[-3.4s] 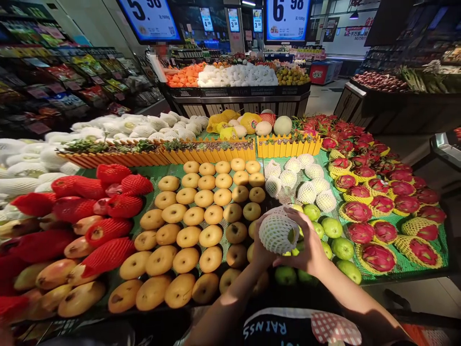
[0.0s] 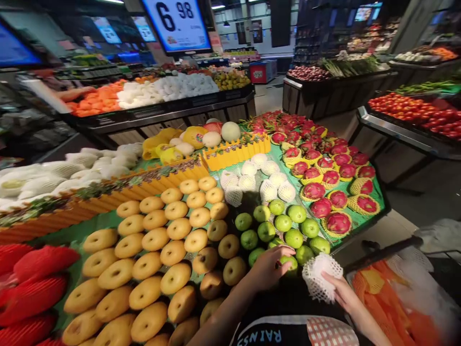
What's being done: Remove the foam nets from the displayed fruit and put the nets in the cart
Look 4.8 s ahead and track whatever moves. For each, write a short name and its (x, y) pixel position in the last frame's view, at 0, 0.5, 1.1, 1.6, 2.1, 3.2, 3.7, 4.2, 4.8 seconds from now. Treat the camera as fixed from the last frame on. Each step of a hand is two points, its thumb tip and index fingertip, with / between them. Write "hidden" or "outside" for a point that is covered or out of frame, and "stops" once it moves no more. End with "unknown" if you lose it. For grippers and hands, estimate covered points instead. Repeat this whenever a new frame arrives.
white foam net: (321, 277) outside hidden hidden hidden hidden hidden hidden hidden
white foam net: (287, 191) (287, 191) (287, 191) (293, 186) (290, 221) (297, 228) (215, 238) (220, 236) (216, 242)
green guava: (287, 191) (287, 191) (287, 191) (293, 186) (291, 223) (299, 227) (293, 195) stops
left hand: (289, 266)/(297, 259) (301, 245)/(306, 244) (275, 249)/(280, 246) (268, 249)/(272, 248) (306, 232)/(280, 208) (277, 238)/(281, 236) (201, 264)/(191, 269) (208, 263)/(199, 266) (205, 268)/(196, 271)

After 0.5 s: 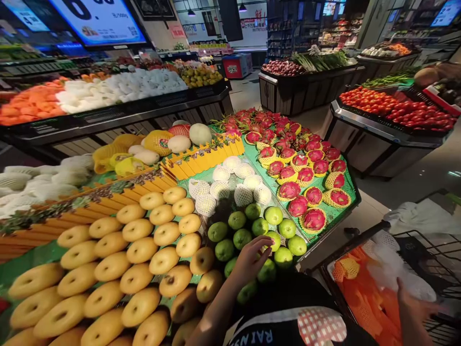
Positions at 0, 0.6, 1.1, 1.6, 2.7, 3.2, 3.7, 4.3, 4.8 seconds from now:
white foam net: (263, 194) (263, 194) (267, 188) (258, 227) (260, 236) (169, 261) (178, 256) (175, 263) (181, 259)
green guava: (263, 194) (263, 194) (267, 188) (259, 229) (262, 236) (268, 196) (264, 198) stops
left hand: (271, 250)/(276, 248) (245, 258)/(250, 254) (237, 259)/(243, 256) (274, 237)/(247, 216) (238, 251)/(243, 248) (147, 296)/(136, 304) (160, 291)/(150, 296) (157, 297)/(148, 302) (163, 292)/(155, 294)

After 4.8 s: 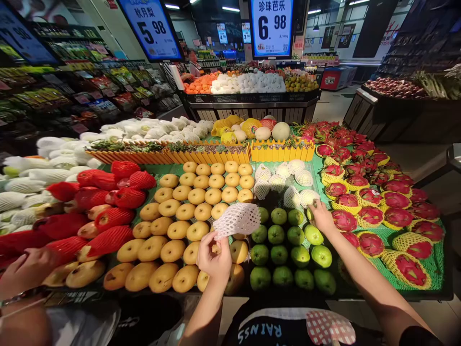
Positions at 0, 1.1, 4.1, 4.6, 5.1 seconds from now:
white foam net: (292, 198) (292, 198) (298, 227) (254, 231) (197, 249)
green guava: (292, 198) (292, 198) (304, 239) (306, 232) (290, 199)
left hand: (220, 234)/(216, 232) (220, 235)/(217, 233) (294, 230)/(292, 224) (243, 225)/(250, 218) (178, 254)/(180, 252)
right hand: (312, 218)/(308, 207) (306, 206)/(318, 200) (302, 252)/(313, 231) (305, 237)/(308, 228) (286, 205)/(291, 198)

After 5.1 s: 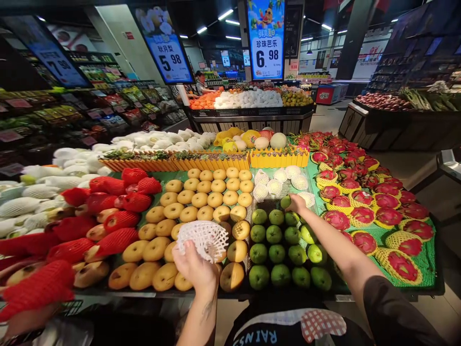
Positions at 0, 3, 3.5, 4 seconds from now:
white foam net: (202, 239) (251, 225) (246, 224) (247, 224)
white foam net: (307, 199) (252, 248) stops
left hand: (188, 240)/(188, 241) (236, 221)/(245, 226) (233, 222)/(235, 238) (233, 224)/(238, 237)
right hand: (282, 207)/(287, 200) (303, 205)/(309, 193) (295, 206)/(298, 194) (283, 206)/(289, 200)

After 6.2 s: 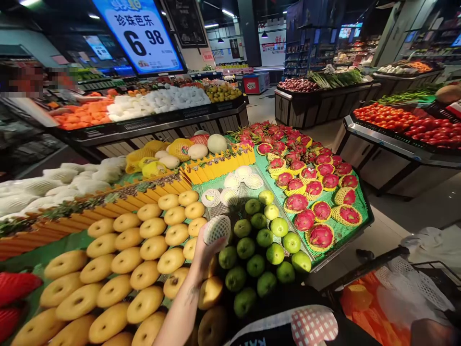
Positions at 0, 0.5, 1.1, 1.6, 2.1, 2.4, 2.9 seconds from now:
white foam net: (217, 231) (262, 256) (265, 237) (264, 237) (262, 237) (259, 244) (269, 250)
green guava: (217, 231) (262, 256) (265, 237) (264, 237) (262, 237) (259, 244) (261, 260)
left hand: (222, 233)/(216, 223) (269, 269)/(257, 243) (261, 254)/(266, 244) (266, 250)/(263, 231) (262, 249)/(256, 238) (269, 252)/(252, 234) (278, 262)/(257, 245)

